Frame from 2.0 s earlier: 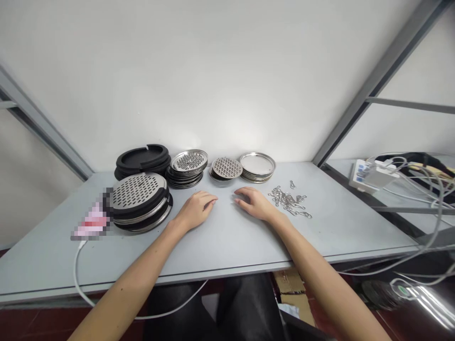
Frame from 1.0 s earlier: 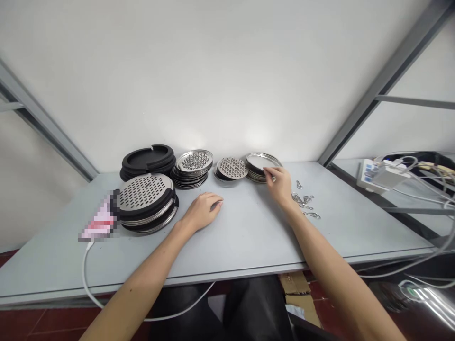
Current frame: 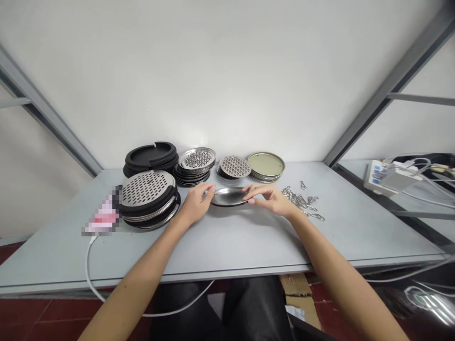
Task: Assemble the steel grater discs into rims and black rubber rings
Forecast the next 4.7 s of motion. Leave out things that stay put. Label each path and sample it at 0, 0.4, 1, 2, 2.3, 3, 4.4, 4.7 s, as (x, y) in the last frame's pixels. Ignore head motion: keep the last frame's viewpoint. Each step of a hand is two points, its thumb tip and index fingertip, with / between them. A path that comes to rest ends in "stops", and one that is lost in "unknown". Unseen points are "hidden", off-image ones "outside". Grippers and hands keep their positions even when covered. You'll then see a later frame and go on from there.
flat steel grater disc: (235, 166) (235, 166) (235, 166) (237, 165) (237, 167) (232, 196) (227, 198) (227, 200)
left hand: (213, 188)/(217, 189) (216, 196)/(219, 189) (218, 198)/(222, 191) (218, 201)/(220, 194) (218, 200)/(220, 194) (210, 194)/(214, 192) (208, 195)/(210, 195) (210, 196)/(213, 196)
right hand: (249, 202)/(243, 201) (236, 215)/(232, 215) (243, 191)/(246, 171) (252, 182)/(252, 166) (256, 179)/(254, 167) (250, 190)/(244, 187) (247, 193)/(240, 189) (245, 196)/(238, 195)

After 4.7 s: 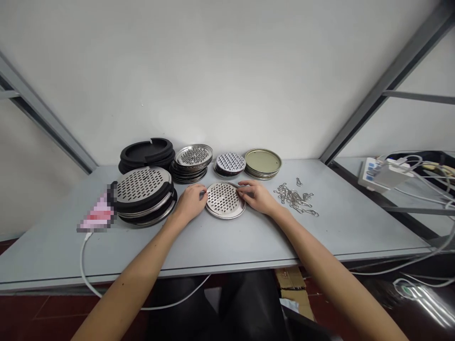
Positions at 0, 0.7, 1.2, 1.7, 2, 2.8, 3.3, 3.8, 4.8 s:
shallow round steel tray: (226, 201) (227, 201) (228, 201) (230, 201) (230, 202) (230, 203) (230, 203) (233, 208) (232, 209)
flat steel grater disc: (223, 197) (227, 200) (228, 200) (230, 201) (230, 202) (230, 203) (231, 203) (234, 208) (233, 209)
left hand: (206, 193)/(209, 192) (213, 198)/(213, 197) (214, 198)/(214, 196) (215, 199)/(215, 198) (215, 199)/(215, 198) (223, 223)/(217, 193) (229, 220)/(222, 190) (230, 226)/(227, 194) (230, 230)/(229, 193)
right hand: (242, 193)/(234, 192) (246, 194)/(236, 191) (246, 194)/(236, 190) (246, 195)/(234, 191) (246, 195)/(234, 192) (248, 193)/(240, 196) (248, 194)/(241, 199) (239, 195)/(234, 189) (233, 202)/(230, 192)

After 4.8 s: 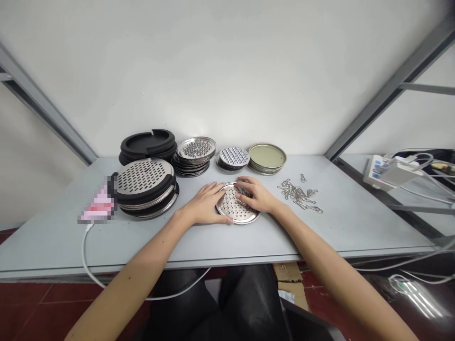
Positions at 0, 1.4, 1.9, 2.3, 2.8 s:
right hand: (236, 196)/(233, 186) (236, 195)/(233, 191) (240, 188)/(234, 187) (237, 190)/(232, 189) (242, 183)/(236, 184)

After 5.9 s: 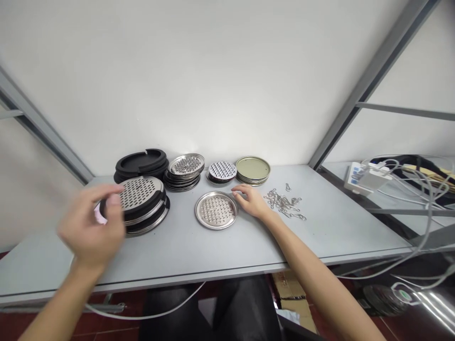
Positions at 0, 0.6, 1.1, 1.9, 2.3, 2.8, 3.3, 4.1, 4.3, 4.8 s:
rimmed perforated steel lid: (186, 164) (186, 164) (186, 164) (186, 155) (208, 162) (219, 185) (217, 192) (217, 201) (217, 201) (217, 207)
left hand: (121, 202)/(123, 192) (210, 211)/(212, 198) (208, 213)/(210, 203) (212, 227)/(214, 205) (206, 206)/(202, 185) (212, 211)/(193, 177) (212, 216)/(198, 180) (212, 222)/(203, 187) (213, 222)/(205, 190) (210, 229)/(207, 192)
right hand: (234, 193)/(230, 192) (237, 190)/(233, 188) (207, 175)/(199, 168) (198, 160)/(194, 163) (231, 164)/(228, 164) (239, 183)/(238, 186) (237, 187)/(232, 183) (236, 188)/(230, 192) (235, 190)/(230, 192) (232, 193)/(230, 200)

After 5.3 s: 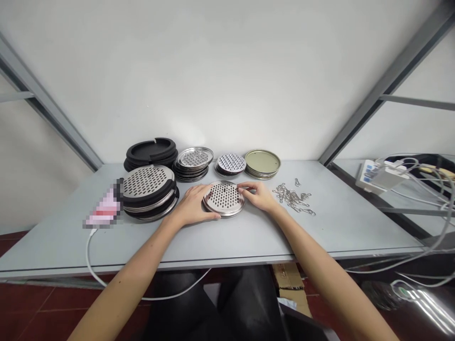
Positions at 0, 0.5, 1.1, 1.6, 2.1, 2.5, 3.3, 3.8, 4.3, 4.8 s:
shallow round steel tray: (225, 203) (224, 203) (223, 203) (224, 190) (224, 189) (224, 185) (224, 186) (223, 191) stops
rimmed perforated steel lid: (225, 198) (224, 198) (224, 199) (225, 185) (225, 185) (224, 181) (224, 183) stops
left hand: (218, 218)/(216, 185) (218, 220)/(214, 189) (218, 221)/(214, 192) (210, 191)/(209, 185) (212, 194)/(214, 187) (209, 191)/(211, 183) (205, 189)/(207, 180) (211, 195)/(218, 187) (212, 196)/(212, 179) (215, 198)/(219, 188)
right hand: (239, 189)/(235, 188) (239, 190)/(234, 190) (236, 194)/(233, 191) (238, 191)/(235, 180) (240, 189)/(236, 181) (242, 186)/(239, 179) (241, 186)/(238, 179) (234, 193)/(231, 186) (240, 187)/(236, 179) (235, 193)/(233, 181)

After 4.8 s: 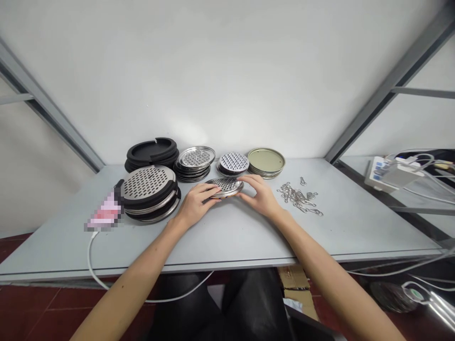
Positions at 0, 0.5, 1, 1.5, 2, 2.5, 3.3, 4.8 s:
left hand: (218, 199)/(222, 189) (216, 196)/(216, 181) (216, 197)/(220, 187) (217, 197)/(220, 185) (208, 189)/(213, 182) (209, 192)/(212, 183) (220, 206)/(219, 188) (221, 207)/(217, 188)
right hand: (238, 193)/(236, 181) (246, 187)/(242, 179) (242, 189)/(240, 180) (239, 194)/(238, 187) (244, 189)/(241, 178) (246, 187)/(242, 180) (241, 196)/(236, 186) (244, 186)/(239, 183)

